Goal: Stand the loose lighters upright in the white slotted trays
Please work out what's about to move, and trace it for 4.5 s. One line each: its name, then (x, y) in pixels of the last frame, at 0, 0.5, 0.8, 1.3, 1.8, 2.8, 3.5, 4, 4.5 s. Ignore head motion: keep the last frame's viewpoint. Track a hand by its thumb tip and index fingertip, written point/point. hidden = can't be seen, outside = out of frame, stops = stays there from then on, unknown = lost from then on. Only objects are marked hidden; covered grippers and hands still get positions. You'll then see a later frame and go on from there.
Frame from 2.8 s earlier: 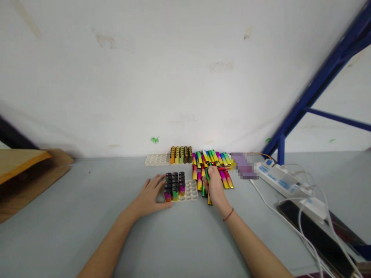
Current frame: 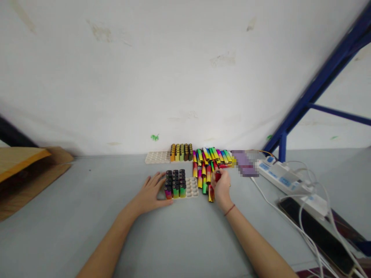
magenta and gold lighter: (225, 178) (225, 178) (225, 178) (225, 178) hidden hidden (219, 172) (219, 172) (214, 167)

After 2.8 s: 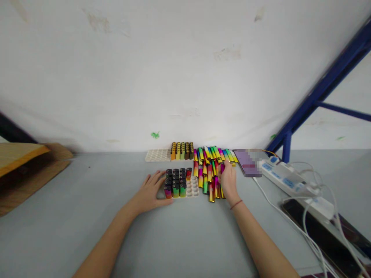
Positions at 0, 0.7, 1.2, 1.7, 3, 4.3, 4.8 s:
magenta and gold lighter: hidden (221, 172) (220, 171) (215, 167) (188, 176) stops
green and gold lighter: hidden hidden hidden hidden (224, 189) hidden (224, 172)

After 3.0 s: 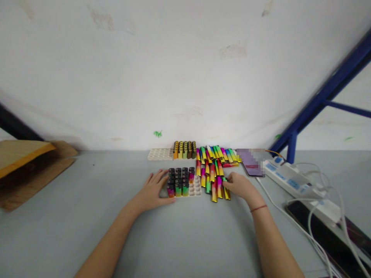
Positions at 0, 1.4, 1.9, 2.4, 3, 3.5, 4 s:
green and gold lighter: (226, 188) hidden (227, 171) (225, 173) (194, 181) (192, 181) (191, 179)

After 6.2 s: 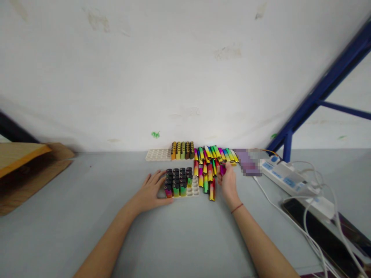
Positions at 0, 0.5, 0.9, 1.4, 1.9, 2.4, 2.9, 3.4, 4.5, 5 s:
magenta and gold lighter: (223, 171) (197, 181) (192, 184) stops
red and gold lighter: (212, 191) (212, 191) (211, 192) (210, 193) (216, 182) (219, 169) (228, 171) (229, 171) (204, 176) (193, 190)
left hand: (172, 200)/(170, 177) (172, 201)/(170, 178) (171, 201)/(169, 177) (163, 203)/(166, 178) (165, 203)/(167, 180) (165, 204)/(167, 179) (166, 203)/(168, 179) (167, 202)/(169, 179) (168, 203)/(170, 178) (170, 205)/(171, 178)
right hand: (224, 162)/(218, 171) (200, 179)/(198, 175) (191, 186)/(189, 182) (210, 188)/(215, 188) (219, 184)/(215, 182) (220, 161)/(218, 172) (223, 165)/(226, 175) (223, 165)/(226, 176) (201, 176)/(202, 173) (191, 195)/(189, 188)

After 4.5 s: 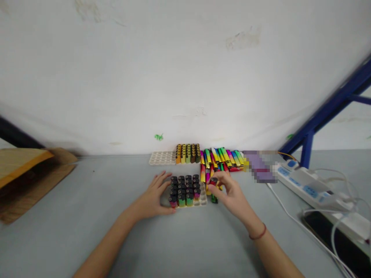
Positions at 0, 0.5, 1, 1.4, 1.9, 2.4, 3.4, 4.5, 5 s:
red and gold lighter: (213, 184) (199, 198) stops
red and gold lighter: hidden hidden (221, 180) (219, 176) (228, 177) (235, 178) hidden (202, 179) (202, 179)
green and gold lighter: (214, 197) (214, 197) (214, 197) (214, 197) (214, 197) (214, 197) (214, 197) (215, 201) (221, 177)
right hand: (209, 185)/(210, 181) (198, 205)/(196, 197) (216, 179)/(222, 182) (220, 178)/(223, 178) (218, 173)/(226, 184) (226, 171)/(233, 186) unknown

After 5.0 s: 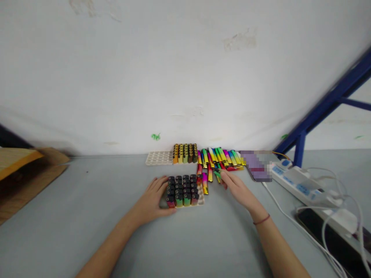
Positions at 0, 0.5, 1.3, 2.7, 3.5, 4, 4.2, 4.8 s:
green and gold lighter: (219, 176) (226, 177) (232, 177) (205, 182) (200, 183) stops
magenta and gold lighter: (205, 184) (205, 184) (205, 184) hidden (209, 184) (227, 178) (232, 180) (232, 180)
right hand: (220, 175)/(219, 182) (216, 172)/(222, 182) (225, 171)/(229, 183) (204, 185)/(204, 181) (211, 189)/(211, 190) (227, 169)/(224, 181) (234, 172)/(231, 183) (236, 171)/(230, 183)

